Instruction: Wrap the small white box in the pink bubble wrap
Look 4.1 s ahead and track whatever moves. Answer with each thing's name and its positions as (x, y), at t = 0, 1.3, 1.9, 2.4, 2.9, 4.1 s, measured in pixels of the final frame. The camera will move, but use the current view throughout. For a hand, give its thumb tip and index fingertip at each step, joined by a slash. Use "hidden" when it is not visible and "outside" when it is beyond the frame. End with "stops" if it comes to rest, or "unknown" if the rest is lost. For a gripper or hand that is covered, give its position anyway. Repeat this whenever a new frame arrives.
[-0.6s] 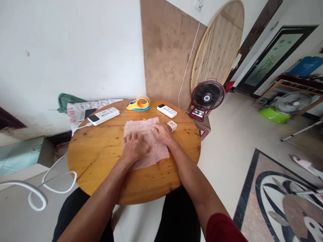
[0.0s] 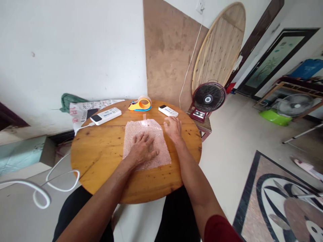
small white box with red print: hidden (155, 134) (152, 136) (150, 139) stops
left hand: (157, 151)/(154, 139) (155, 149)/(154, 135) (147, 139)/(145, 127) (143, 138)/(143, 128) (144, 137)/(144, 129) (142, 138)/(146, 132)
right hand: (166, 123)/(165, 119) (155, 133)/(152, 125) (152, 140)/(143, 131) (154, 142)/(147, 135) (152, 145)/(146, 138) (152, 146)/(147, 140)

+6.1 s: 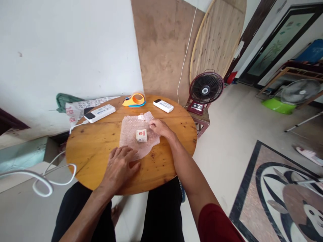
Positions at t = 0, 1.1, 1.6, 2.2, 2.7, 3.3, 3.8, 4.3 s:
pink bubble wrap sheet: (139, 136) (140, 129) stops
left hand: (137, 161)/(138, 153) (140, 132)/(136, 134) (139, 132)/(138, 134) (139, 132)/(137, 135) (139, 133)/(136, 133) stops
right hand: (151, 127)/(149, 128) (145, 132)/(146, 131) (144, 131)/(146, 131) (144, 131)/(145, 132) (145, 132)/(146, 132) (145, 130)/(146, 133) (144, 130)/(140, 133) (139, 136)/(138, 134)

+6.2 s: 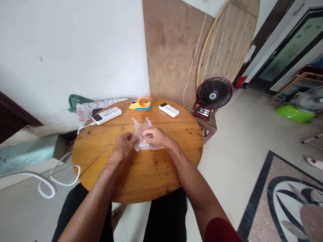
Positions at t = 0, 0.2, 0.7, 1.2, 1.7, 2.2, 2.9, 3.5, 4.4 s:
left hand: (138, 139)/(136, 141) (143, 140)/(141, 140) (143, 142)/(146, 142) (144, 141)/(148, 140) (144, 142)/(149, 140) (144, 142)/(149, 140) (145, 142)/(149, 141) (144, 142)/(148, 138) (145, 141)/(145, 139)
right hand: (144, 141)/(142, 139) (144, 141)/(142, 138) (151, 138)/(145, 137) (152, 133)/(149, 133) (153, 135)/(153, 135) unknown

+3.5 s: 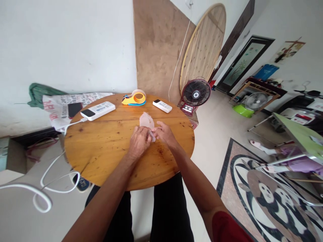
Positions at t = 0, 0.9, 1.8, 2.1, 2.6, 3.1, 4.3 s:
right hand: (155, 130)/(154, 123) (153, 137)/(148, 125) (152, 121)/(152, 123) (150, 123)/(148, 126) (153, 122)/(150, 122) (152, 121)/(149, 122) (146, 117)/(149, 118)

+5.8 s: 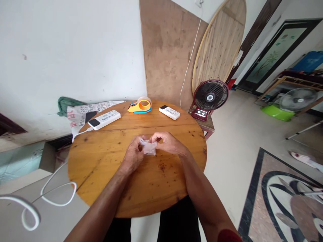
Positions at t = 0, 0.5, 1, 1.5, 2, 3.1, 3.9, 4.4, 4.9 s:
left hand: (151, 147)/(148, 143) (148, 149)/(148, 148) (148, 156)/(145, 150) (151, 153)/(145, 146) (145, 141)/(146, 142) (145, 144)/(147, 139) stops
right hand: (151, 145)/(153, 146) (152, 152)/(150, 151) (153, 152)/(152, 153) (155, 150)/(152, 150) (145, 153)/(148, 142) (145, 144)/(145, 142) (145, 144)/(143, 141) (146, 142)/(145, 133) (145, 144)/(145, 132)

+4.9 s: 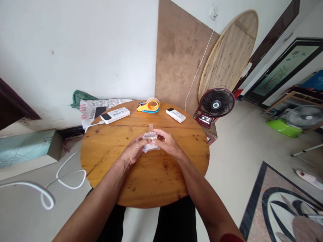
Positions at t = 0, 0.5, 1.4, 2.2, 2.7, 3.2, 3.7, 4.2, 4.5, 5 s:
right hand: (152, 142)/(152, 131) (153, 141)/(152, 130) (157, 136)/(156, 129) (155, 137)/(155, 139) (155, 138)/(151, 140) (153, 142)/(148, 143) (160, 136)/(156, 130) (156, 137)/(154, 136) (160, 135)/(157, 135) (157, 137)/(155, 137)

